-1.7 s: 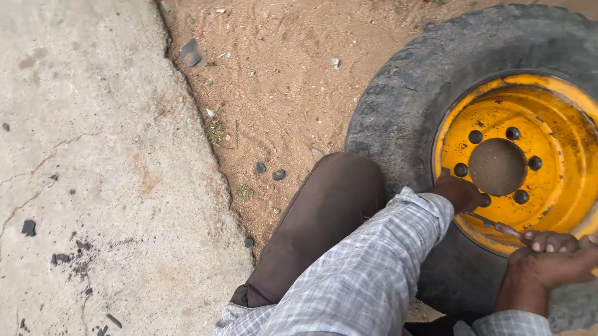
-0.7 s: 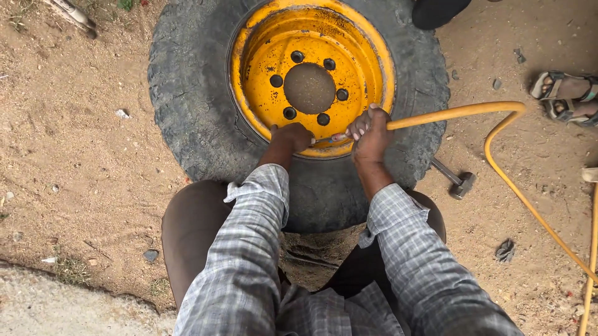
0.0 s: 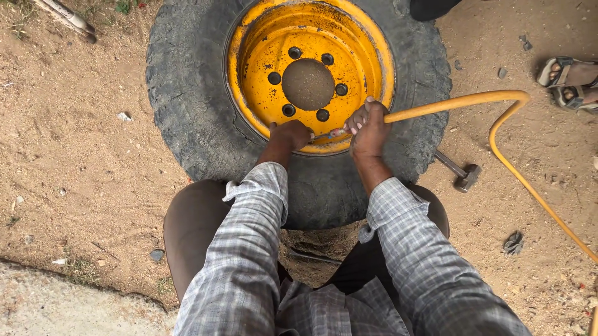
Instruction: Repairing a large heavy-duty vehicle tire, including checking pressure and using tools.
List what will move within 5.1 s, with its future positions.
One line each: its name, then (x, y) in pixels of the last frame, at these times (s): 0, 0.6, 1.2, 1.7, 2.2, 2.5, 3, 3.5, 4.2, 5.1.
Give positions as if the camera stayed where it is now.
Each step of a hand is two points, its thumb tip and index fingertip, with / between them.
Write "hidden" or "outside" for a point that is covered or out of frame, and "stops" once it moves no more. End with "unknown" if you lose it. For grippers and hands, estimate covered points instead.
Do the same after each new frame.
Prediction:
yellow air hose with metal nozzle: (467, 100) (469, 106) (460, 106) (487, 104) (492, 102) (477, 107) (456, 123) (458, 121) (429, 107) (365, 74)
left hand: (313, 137)/(308, 136) (313, 137)/(308, 137) (306, 136)/(301, 135) outside outside outside outside (310, 120)/(302, 113) (299, 159)/(293, 147) unknown
right hand: (372, 100)/(369, 116) (369, 103)/(366, 116) (363, 102)/(359, 117) (360, 105)/(356, 124) (354, 106)/(347, 124) (349, 109)/(343, 128) (340, 127)/(333, 136) (342, 121)/(332, 126) (304, 127)/(298, 123) outside

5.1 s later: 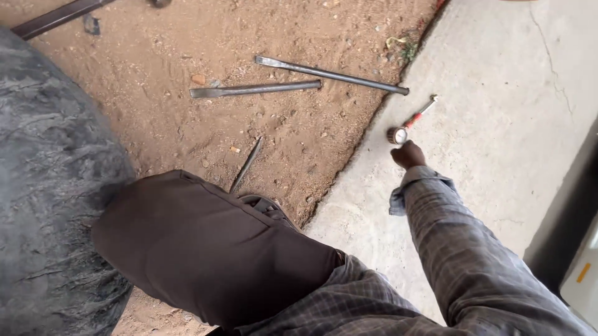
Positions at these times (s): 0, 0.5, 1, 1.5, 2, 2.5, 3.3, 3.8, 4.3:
red-handled tire pressure gauge: (412, 120) (419, 144) (365, 52) outside outside outside outside outside outside
right hand: (389, 148)/(399, 143) (387, 152)/(400, 149) (359, 104)/(357, 52) outside outside outside outside outside outside

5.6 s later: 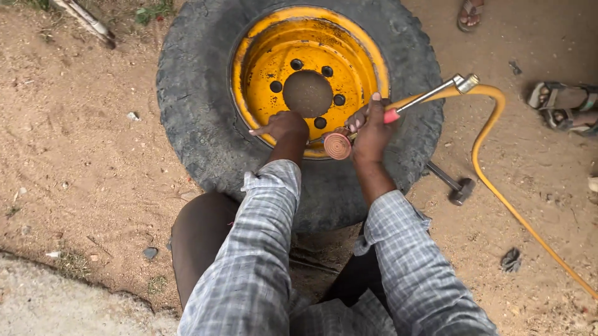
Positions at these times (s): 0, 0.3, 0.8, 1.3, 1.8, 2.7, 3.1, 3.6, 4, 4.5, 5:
yellow air hose with metal nozzle: (448, 92) (450, 90) (455, 77) (454, 68) stops
red-handled tire pressure gauge: (391, 116) (392, 113) (394, 102) (390, 95) stops
right hand: (379, 94)/(374, 112) (379, 91)/(374, 110) (381, 82)/(374, 101) (375, 77)/(371, 95) stops

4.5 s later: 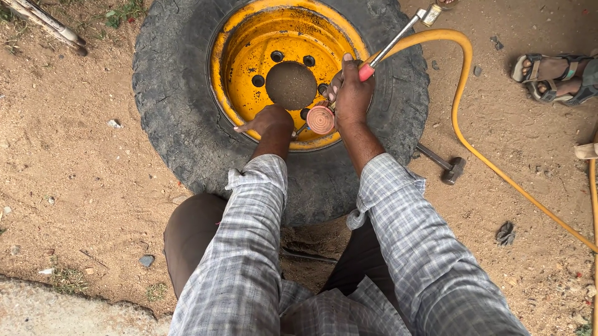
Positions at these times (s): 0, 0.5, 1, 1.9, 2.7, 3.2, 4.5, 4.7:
left hand: (286, 126)/(272, 119) (284, 123)/(271, 117) (283, 122)/(272, 116) (285, 127)/(272, 121) (283, 130)/(271, 121) (317, 149)/(292, 125) (322, 152)/(287, 128) (322, 152)/(287, 128)

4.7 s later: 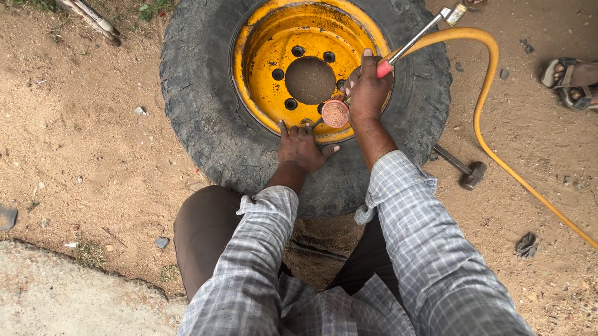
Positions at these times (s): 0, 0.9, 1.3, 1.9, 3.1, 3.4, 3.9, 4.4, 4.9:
yellow air hose with metal nozzle: (453, 34) (457, 32) (462, 23) (467, 22) (471, 25) (470, 25) (469, 34) stops
red-handled tire pressure gauge: (384, 69) (380, 69) (370, 66) (371, 65) (373, 65) (372, 65) (376, 70) stops
right hand: (368, 51)/(364, 68) (365, 49)/(361, 70) (355, 49)/(351, 68) (356, 47)/(352, 67) (357, 48)/(353, 68) (358, 47)/(354, 67) (361, 51)/(358, 70) stops

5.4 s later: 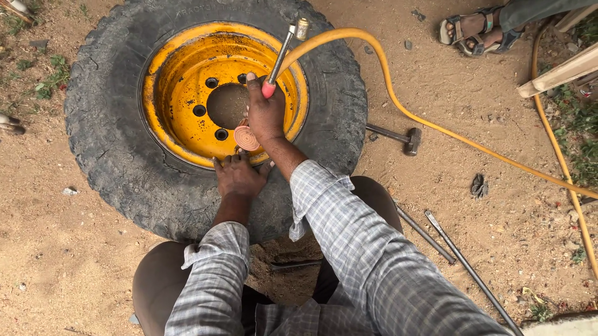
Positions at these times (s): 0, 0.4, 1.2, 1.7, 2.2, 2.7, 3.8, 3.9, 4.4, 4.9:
yellow air hose with metal nozzle: (336, 35) (333, 32) (305, 44) (299, 40) (298, 39) (300, 40) (302, 36) (303, 37) stops
left hand: (272, 162)/(242, 148) (271, 162)/(239, 147) (264, 167)/(230, 155) (263, 163)/(229, 152) stops

